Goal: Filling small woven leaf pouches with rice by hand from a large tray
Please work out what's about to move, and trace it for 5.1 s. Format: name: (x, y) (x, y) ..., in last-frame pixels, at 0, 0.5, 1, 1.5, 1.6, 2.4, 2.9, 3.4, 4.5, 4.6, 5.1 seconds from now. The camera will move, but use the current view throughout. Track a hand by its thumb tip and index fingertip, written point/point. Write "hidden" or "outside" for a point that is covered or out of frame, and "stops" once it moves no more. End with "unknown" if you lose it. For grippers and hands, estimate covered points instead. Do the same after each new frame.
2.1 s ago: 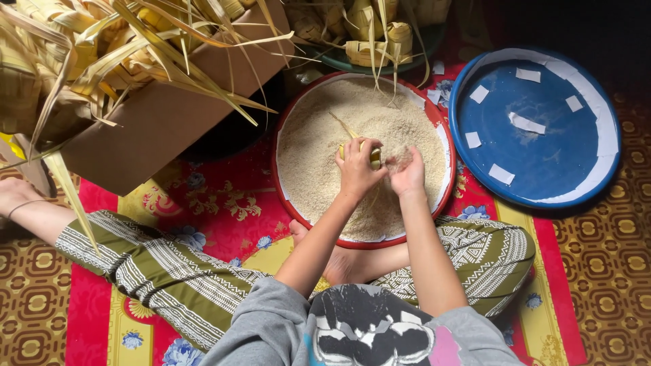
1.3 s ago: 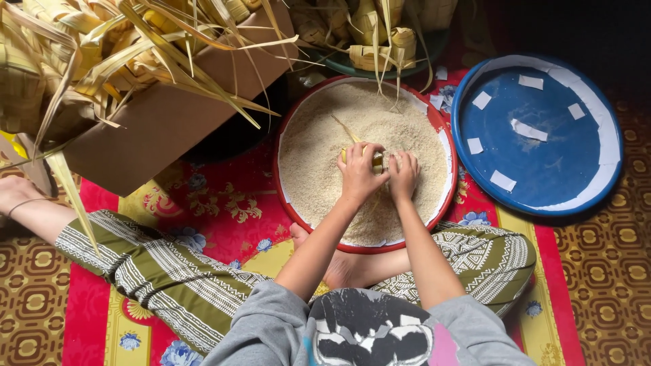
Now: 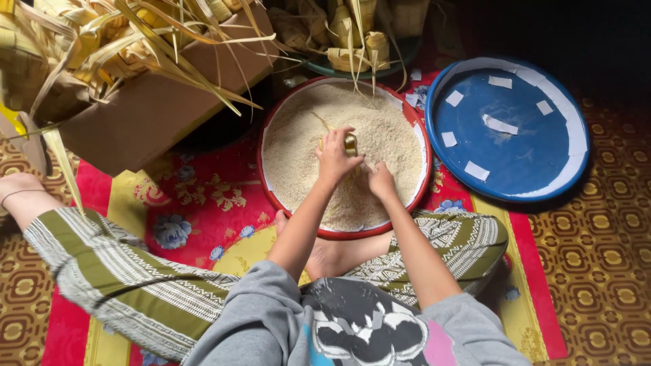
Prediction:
left hand: (361, 160)/(353, 130) (353, 157)/(332, 124) (341, 198)/(336, 185) (315, 199)/(310, 196) (307, 182)/(301, 181) (351, 269)/(342, 258) (349, 204)/(354, 194) (330, 182)/(330, 178) (363, 148)/(359, 140) stops
right hand: (363, 167)/(371, 170) (361, 118)/(361, 116) unknown

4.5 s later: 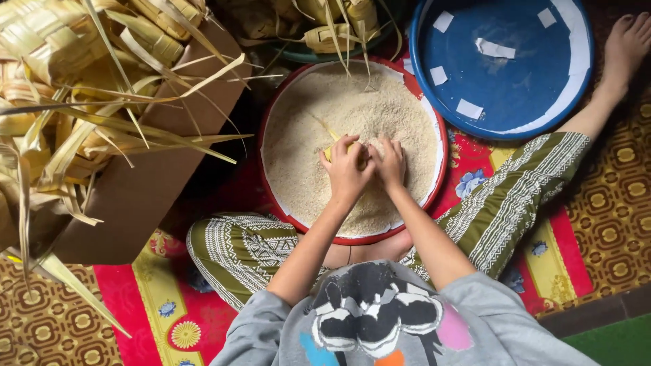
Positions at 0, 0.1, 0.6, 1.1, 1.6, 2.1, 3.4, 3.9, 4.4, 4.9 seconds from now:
right hand: (368, 147)/(377, 141) (372, 145)/(377, 144) (401, 120)/(393, 129) (391, 122)/(384, 139) (381, 156)/(381, 150) (404, 118)/(396, 129) (378, 143)/(379, 139) (405, 116)/(397, 126) (376, 144)/(376, 142) (404, 121)/(396, 128)

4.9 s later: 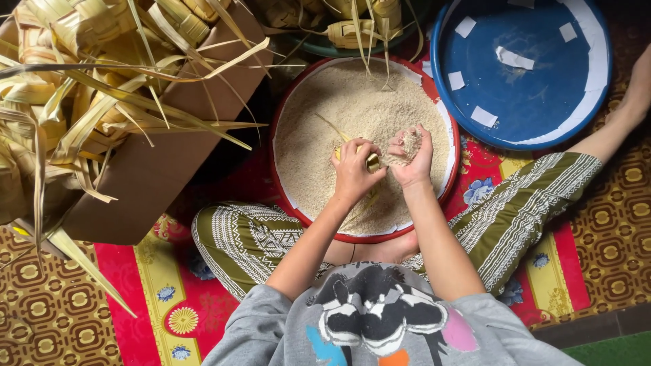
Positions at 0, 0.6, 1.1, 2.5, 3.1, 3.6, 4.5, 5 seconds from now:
right hand: (419, 125)/(411, 132) (388, 146)/(386, 149) (418, 119)/(407, 130) (417, 111)/(405, 123) (385, 151)/(390, 145) (399, 140)/(392, 151) (407, 119)/(402, 126) (379, 151)/(390, 143)

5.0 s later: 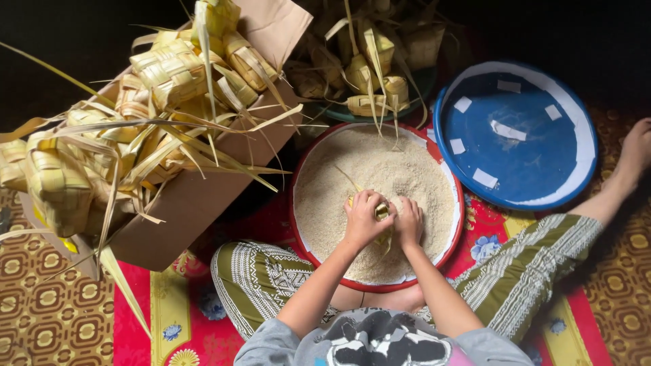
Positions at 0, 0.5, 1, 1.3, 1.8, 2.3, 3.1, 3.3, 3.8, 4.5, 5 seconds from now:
right hand: (388, 204)/(397, 198) (422, 193)/(410, 193) (422, 171)/(418, 186) (390, 180)/(387, 180) (397, 203)/(395, 200) (411, 195)/(399, 199) (396, 207)/(404, 203) (389, 221)/(405, 228) (411, 192)/(397, 196) (416, 175)/(409, 186) (390, 213)/(386, 207)

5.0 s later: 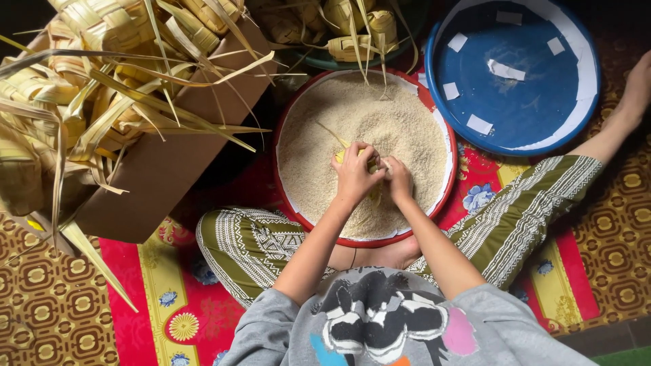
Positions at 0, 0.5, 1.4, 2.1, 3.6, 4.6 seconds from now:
right hand: (380, 168)/(377, 162) (404, 131)/(398, 142) (391, 155)/(385, 159) (411, 117)/(401, 131) (409, 118)/(406, 134) (394, 154)/(402, 149)

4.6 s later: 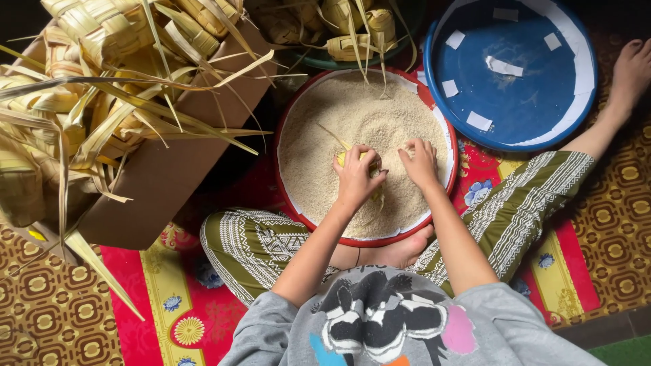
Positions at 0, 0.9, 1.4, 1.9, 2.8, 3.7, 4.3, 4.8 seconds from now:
right hand: (393, 154)/(400, 148) (389, 151)/(395, 165) (410, 126)/(396, 138) (405, 118)/(401, 138) (381, 165)/(374, 172) (379, 134)/(380, 136) (400, 165)/(410, 166) (398, 147)/(386, 149)

